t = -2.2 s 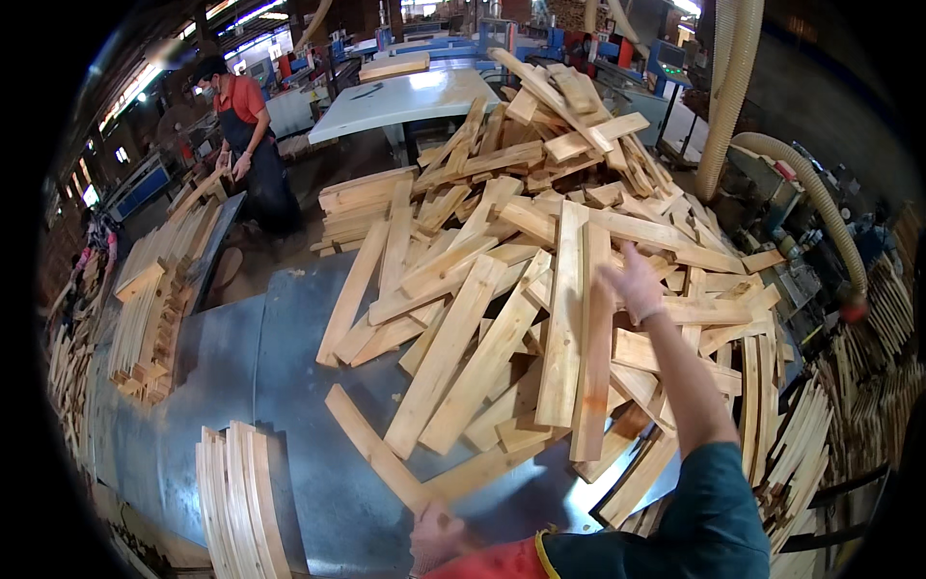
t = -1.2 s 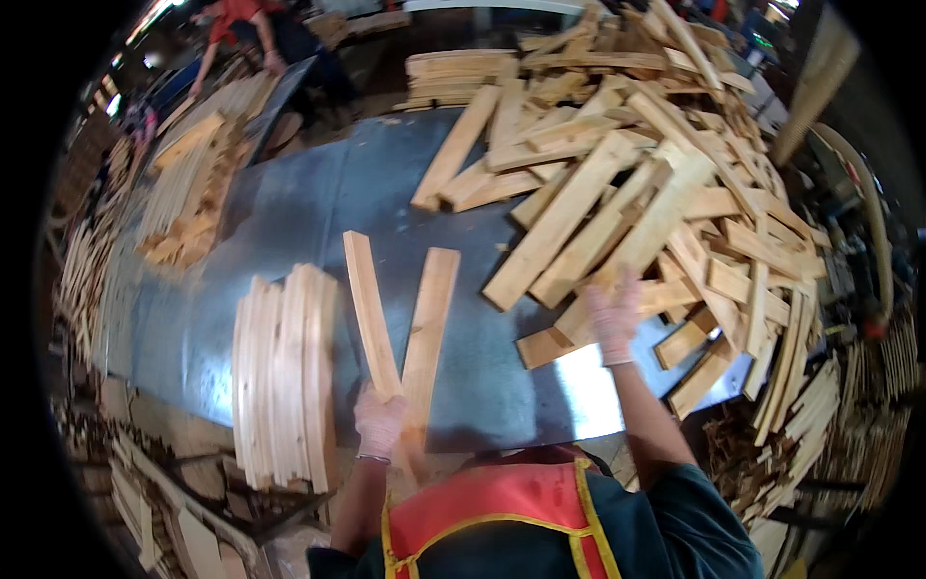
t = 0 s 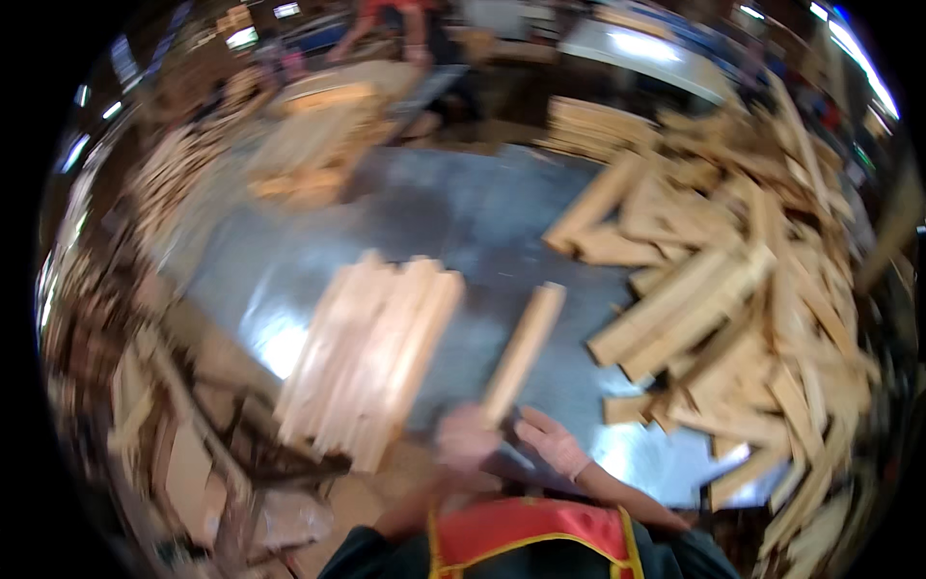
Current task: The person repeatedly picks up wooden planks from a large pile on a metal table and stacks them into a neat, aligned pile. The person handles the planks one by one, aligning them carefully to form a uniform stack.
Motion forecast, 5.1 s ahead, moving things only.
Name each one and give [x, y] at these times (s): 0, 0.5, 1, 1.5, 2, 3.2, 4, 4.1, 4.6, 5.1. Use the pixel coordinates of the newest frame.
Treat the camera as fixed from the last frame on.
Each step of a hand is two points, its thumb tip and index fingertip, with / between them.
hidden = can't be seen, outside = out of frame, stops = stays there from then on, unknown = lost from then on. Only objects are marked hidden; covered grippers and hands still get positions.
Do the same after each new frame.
reddish wooden plank: [521, 359] [435, 380] [435, 380] [435, 380] hidden hidden hidden hidden hidden hidden
wooden plank: [658, 304] [658, 304] [644, 317] [499, 356] [448, 378] hidden hidden hidden hidden hidden
wooden plank: hidden [745, 359] [756, 366] [634, 400] [617, 365] [454, 387] hidden hidden hidden hidden
wooden plank: hidden [778, 261] [778, 261] [778, 261] [778, 261] [602, 378] [479, 386] [479, 386] hidden hidden
wooden plank: hidden hidden hidden [734, 290] [734, 290] [734, 290] [649, 376] [609, 379] [465, 376] [465, 376]
wooden plank: hidden hidden hidden [752, 414] [752, 414] [752, 414] [752, 414] [752, 414] [650, 388] [508, 349]
wooden plank: hidden hidden hidden hidden hidden hidden [716, 207] [716, 207] [716, 207] [700, 192]
left hand: [496, 431]/[481, 420] [485, 406]/[471, 365] [613, 397]/[608, 372] [468, 438]/[462, 412] [553, 435]/[543, 420] [563, 426]/[562, 420] [612, 414]/[613, 406] [585, 412]/[582, 406] [506, 444]/[490, 403] [477, 433]/[468, 417]
right hand: [517, 427]/[515, 418] [739, 400]/[750, 392] [739, 393]/[751, 369] [606, 448]/[607, 423] [586, 430]/[590, 401] [607, 468]/[608, 441] [611, 481]/[600, 466] [610, 477]/[609, 453] [663, 428]/[662, 404] [634, 247]/[659, 227]

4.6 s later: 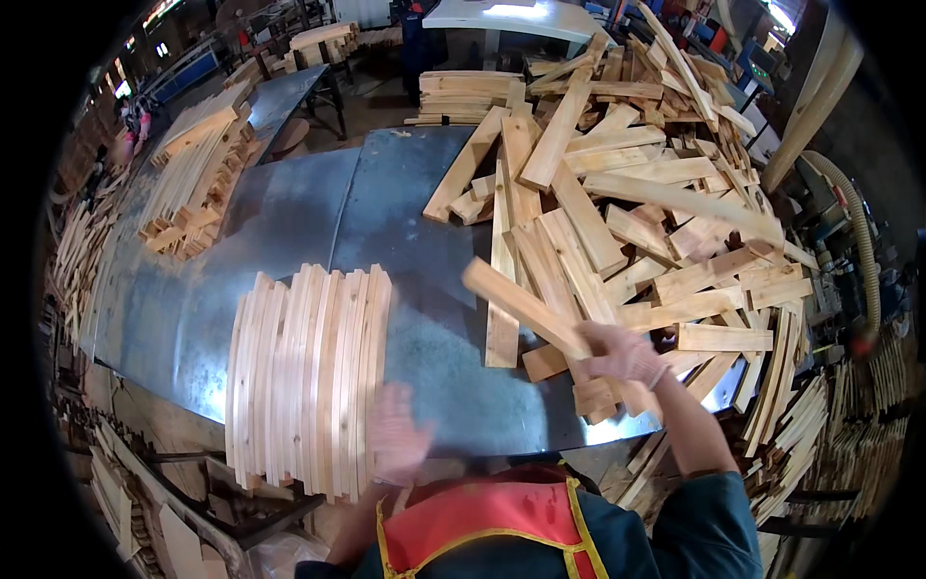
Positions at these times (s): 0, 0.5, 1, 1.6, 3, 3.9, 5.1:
pale wooden plank: [502, 275] [502, 275] [502, 275] [502, 275] [453, 367] [408, 378] [408, 378]
wooden plank: [550, 327] [402, 329] [384, 357] hidden hidden hidden hidden
wooden plank: [556, 135] [565, 122] [549, 198] [389, 369] hidden hidden hidden
wooden plank: [544, 278] hidden hidden [560, 287] [401, 370] hidden hidden
dark-streaked wooden plank: hidden [519, 163] [519, 163] [519, 163] [519, 163] [522, 307] [487, 304]
wooden plank: [582, 275] [582, 275] [582, 275] [582, 275] [582, 275] [595, 314] [522, 317]
left hand: [434, 423]/[405, 387] [403, 421]/[389, 407] [464, 378]/[444, 347] [397, 436]/[372, 406] [462, 422]/[447, 397] [521, 377]/[523, 356] [472, 447]/[457, 408]
right hand: [584, 364]/[578, 340] [506, 193]/[530, 167] [549, 304]/[534, 261] [569, 350]/[575, 313] [490, 426]/[477, 402] [579, 363]/[589, 320] [498, 440]/[484, 426]

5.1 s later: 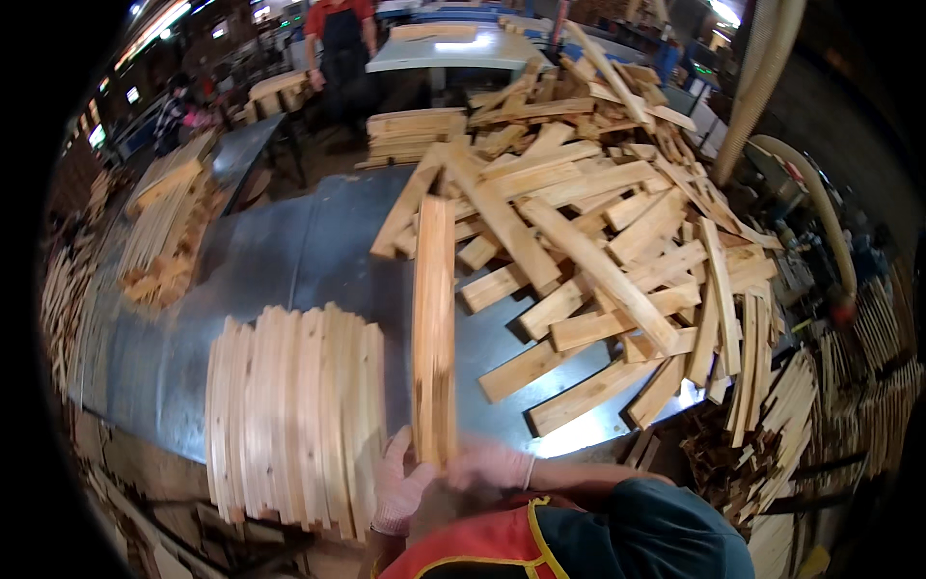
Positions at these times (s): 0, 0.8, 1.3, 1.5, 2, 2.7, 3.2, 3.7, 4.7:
curved wooden plank: [600, 275] [559, 279] [392, 436] [395, 436] [395, 430] [415, 410] [587, 79] stops
tan wooden plank: hidden hidden hidden hidden [316, 425] [262, 425] [261, 402] stops
wooden plank: [499, 214] [499, 214] [499, 214] [499, 214] [499, 214] [499, 214] [499, 214] [495, 238] hidden
left hand: [428, 465]/[410, 429] [495, 458]/[480, 425] [386, 551]/[382, 547] [363, 535]/[373, 532] [339, 495]/[333, 470] [331, 500]/[302, 477] [464, 484]/[443, 454] [491, 479]/[473, 454] [376, 488]/[368, 488]
right hand: [450, 457]/[438, 445] [575, 318]/[579, 288] [401, 445]/[401, 435] [395, 458]/[396, 449] [390, 471]/[403, 448] [426, 461]/[425, 453] [560, 199]/[569, 182] [533, 289]/[518, 270] [406, 458]/[404, 445]

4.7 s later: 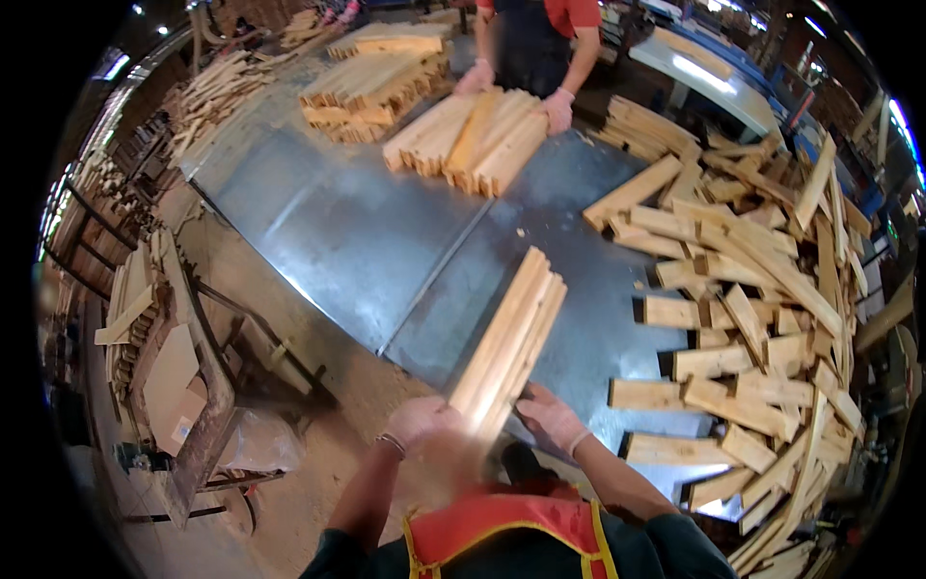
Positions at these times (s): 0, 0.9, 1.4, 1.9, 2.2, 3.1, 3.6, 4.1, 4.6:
bundle of wooden planks: [506, 347] [587, 217] [468, 307] [395, 266] [394, 257] [375, 267] stops
wooden plank: hidden hidden [635, 217] [635, 217] [644, 222] [534, 261] [412, 264] [410, 262] hidden
wooden plank: hidden hidden hidden [642, 213] [642, 213] [593, 257] [505, 322] [442, 268] [446, 257]
wooden plank: hidden hidden hidden hidden hidden [693, 313] [693, 313] [693, 313] [710, 304]
left hand: [458, 413]/[447, 408] [529, 225]/[503, 162] [425, 311]/[428, 295] [371, 312]/[352, 273] [385, 311]/[371, 267] [508, 304]/[516, 291] [390, 347]/[383, 310] [388, 331]/[391, 294] [532, 312]/[529, 293]
right hand: [513, 405]/[514, 393] [545, 234]/[563, 203] [474, 325]/[494, 316] [375, 296]/[391, 283] [622, 243]/[641, 226] [600, 282]/[597, 282] [552, 320]/[549, 319] [629, 290]/[625, 300] [660, 330]/[655, 312]

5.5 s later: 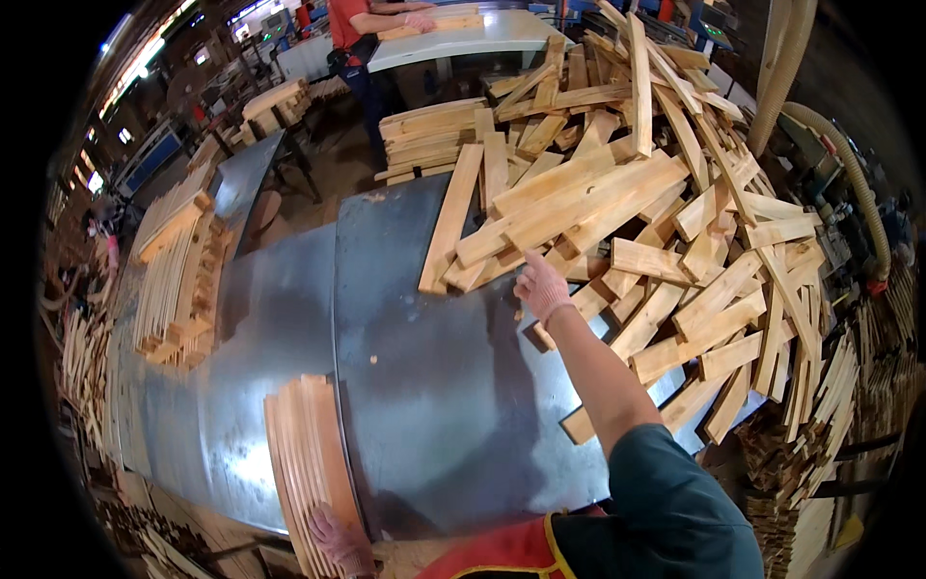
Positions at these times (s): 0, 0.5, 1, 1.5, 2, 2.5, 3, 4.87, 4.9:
curved wooden plank: [639, 84] [639, 84] [639, 84] [603, 134] [627, 144] [682, 62] [682, 62] hidden hidden
wooden plank: [579, 207] [502, 316] [349, 438] [333, 425] hidden hidden hidden hidden hidden
wooden plank: [625, 203] [625, 203] [625, 203] [625, 203] [625, 203] [625, 203] [637, 271] [354, 466] [354, 466]
wooden plank: hidden hidden hidden hidden hidden hidden [689, 220] [501, 338] [487, 346]
left hand: [349, 521]/[320, 501] [482, 433]/[454, 409] [366, 516]/[343, 501] [431, 455]/[406, 440] [430, 462]/[405, 443] [423, 469]/[400, 445] [425, 459]/[406, 438] [481, 451]/[460, 420] [472, 459]/[452, 430]
right hand: [533, 257]/[536, 263] [478, 439]/[476, 426] [504, 418]/[501, 411] [587, 161]/[610, 165] [598, 175]/[627, 163] [699, 133]/[726, 128] [619, 353]/[616, 329] [626, 192]/[621, 181] [625, 205]/[619, 191]

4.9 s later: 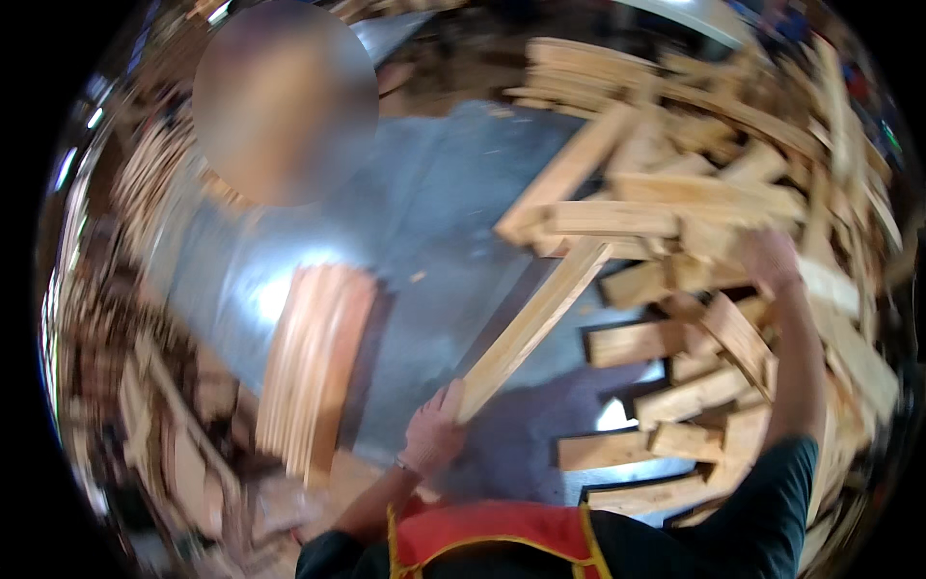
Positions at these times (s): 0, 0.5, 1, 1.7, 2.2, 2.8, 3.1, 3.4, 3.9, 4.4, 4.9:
wooden plank: [528, 330] [337, 391] [345, 374] hidden hidden hidden hidden hidden hidden hidden hidden
wooden plank: [706, 195] [551, 348] [450, 390] [359, 373] [340, 402] hidden hidden hidden hidden hidden hidden
wooden plank: hidden hidden [804, 345] [703, 283] [497, 425] [357, 376] [364, 363] [364, 363] [364, 363] hidden hidden
wooden plank: hidden hidden [823, 392] [823, 392] [823, 392] [823, 392] [820, 409] [815, 404] [489, 409] [350, 387] hidden
wooden plank: hidden hidden hidden [806, 402] [806, 402] [806, 402] [802, 417] [797, 415] [530, 429] [408, 400] [366, 379]
left hand: [456, 423]/[452, 386] [352, 430]/[340, 403] [390, 442]/[376, 414] [397, 434]/[378, 393] [479, 442]/[471, 403] [289, 413]/[277, 396] [362, 423]/[358, 396] [447, 452]/[451, 416] [483, 455]/[495, 430] [397, 443]/[384, 425] [421, 436]/[408, 395]
right hand: [745, 256]/[746, 237] [546, 324]/[556, 315] [443, 379]/[447, 383] [718, 306]/[720, 267] [547, 401]/[537, 388] [601, 416]/[602, 404] [800, 380]/[788, 384] [794, 375]/[785, 373] [517, 456]/[510, 450] [409, 480]/[414, 460] [737, 435]/[741, 440]

